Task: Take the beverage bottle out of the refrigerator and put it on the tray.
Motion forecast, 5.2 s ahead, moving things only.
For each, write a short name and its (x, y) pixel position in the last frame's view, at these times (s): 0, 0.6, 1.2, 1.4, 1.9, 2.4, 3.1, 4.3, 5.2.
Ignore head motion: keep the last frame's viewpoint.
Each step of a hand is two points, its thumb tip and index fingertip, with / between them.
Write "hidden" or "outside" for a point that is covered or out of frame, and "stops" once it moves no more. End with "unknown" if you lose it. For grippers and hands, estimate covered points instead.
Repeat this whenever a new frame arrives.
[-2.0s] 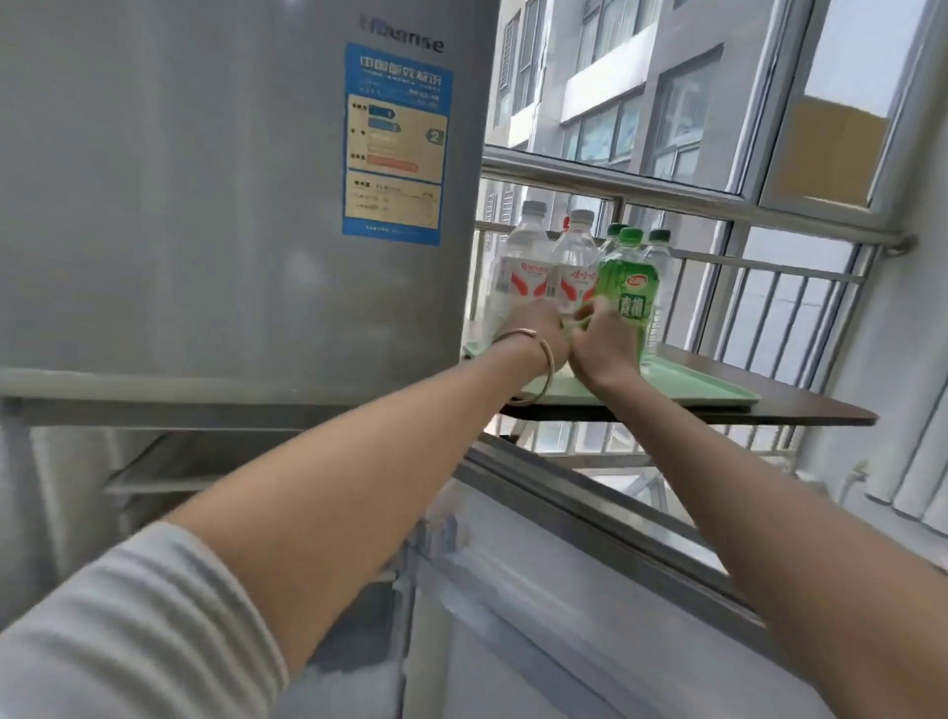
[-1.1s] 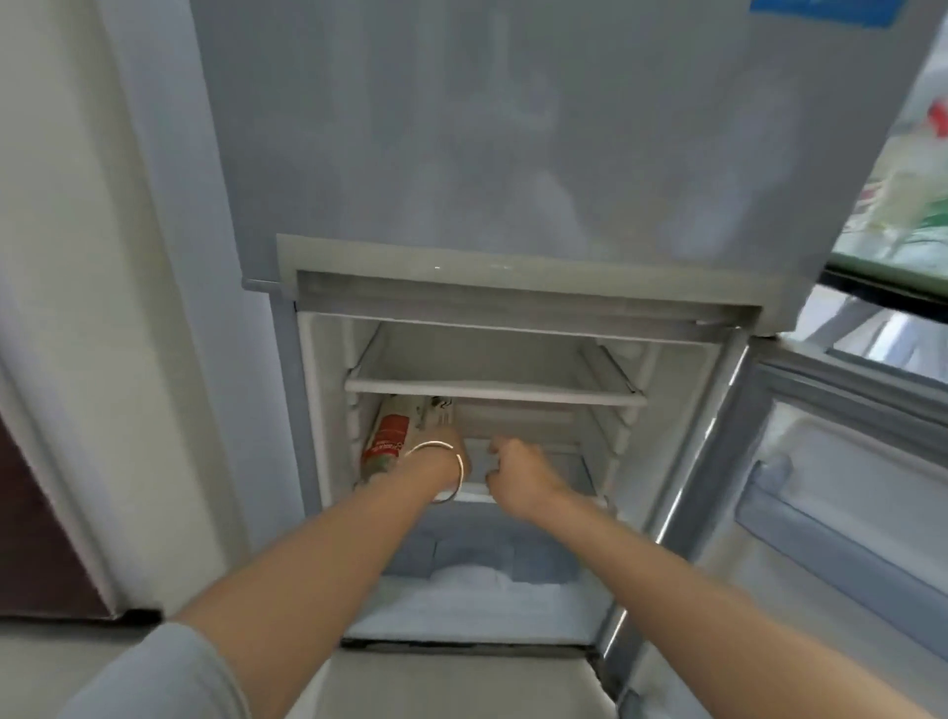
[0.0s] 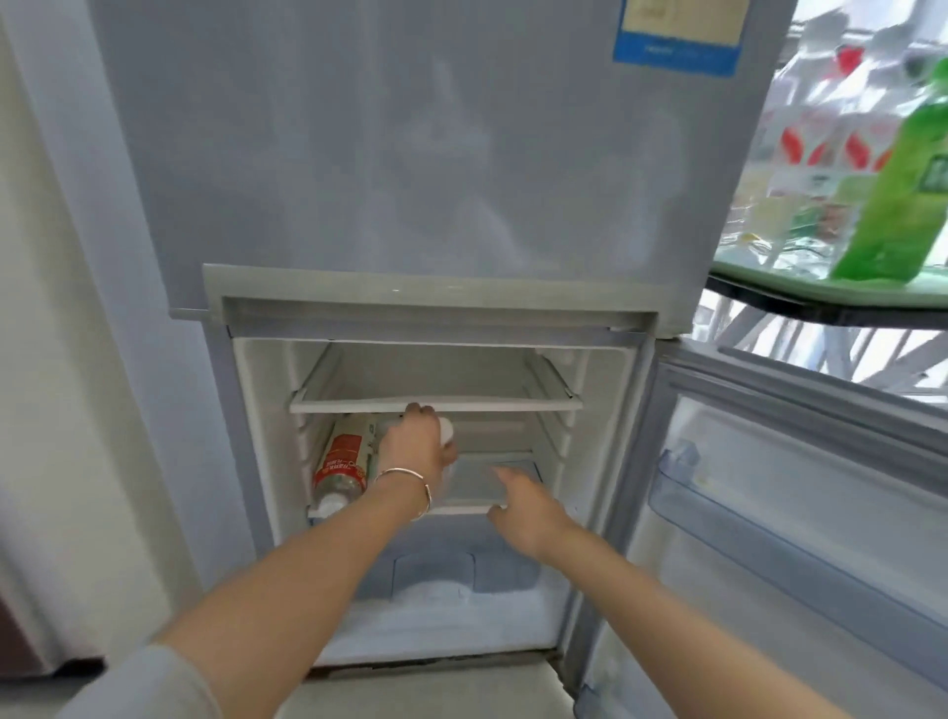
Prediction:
small clear bottle with white cap and green-white label: (410, 437) (670, 412) outside outside outside outside outside stops
large green grape tea bottle with red-topped white label: (345, 457) hidden hidden hidden hidden hidden hidden (348, 453) (472, 535)
left hand: (449, 441)/(424, 423) (798, 253)/(685, 277) outside outside outside outside (700, 276)/(689, 301) (357, 496)/(356, 501) (533, 383)/(483, 387)
right hand: (492, 510)/(483, 471) (641, 497)/(736, 340) outside outside outside outside (716, 299)/(680, 303) (422, 515)/(419, 482) (504, 558)/(484, 486)

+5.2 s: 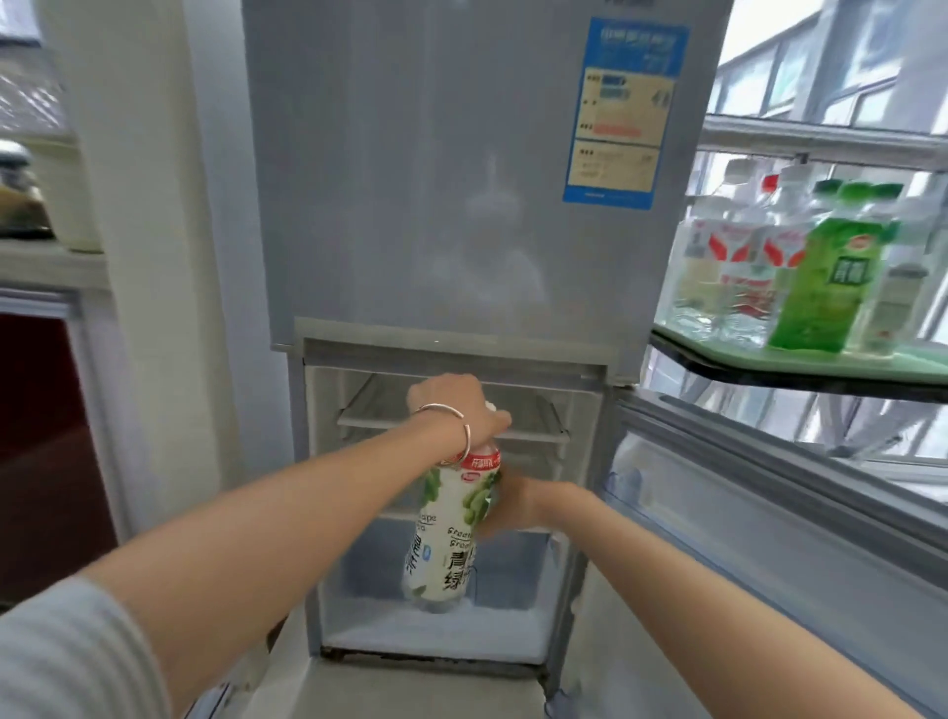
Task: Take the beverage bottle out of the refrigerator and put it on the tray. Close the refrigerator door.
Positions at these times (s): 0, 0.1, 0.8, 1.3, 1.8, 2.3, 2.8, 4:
large green grape tea bottle with red-topped white label: (452, 516) (490, 513) (812, 226) (788, 244) (763, 244) stops
gray lower refrigerator door: (755, 578) (755, 578) (755, 578) (755, 578) (755, 578) (755, 578) (818, 682) (490, 626)
left hand: (503, 411)/(469, 413) (548, 395)/(506, 402) (817, 124)/(770, 141) (755, 280)/(762, 260) (744, 307)/(715, 263) (726, 451)/(741, 408) (726, 482)/(761, 428) (415, 413)/(427, 376)
right hand: (474, 537)/(470, 488) (497, 565)/(487, 507) (776, 265)/(780, 261) (753, 259)/(794, 266) (748, 261)/(816, 251) (805, 409)/(773, 408) (786, 554)/(815, 452) (456, 480)/(465, 474)

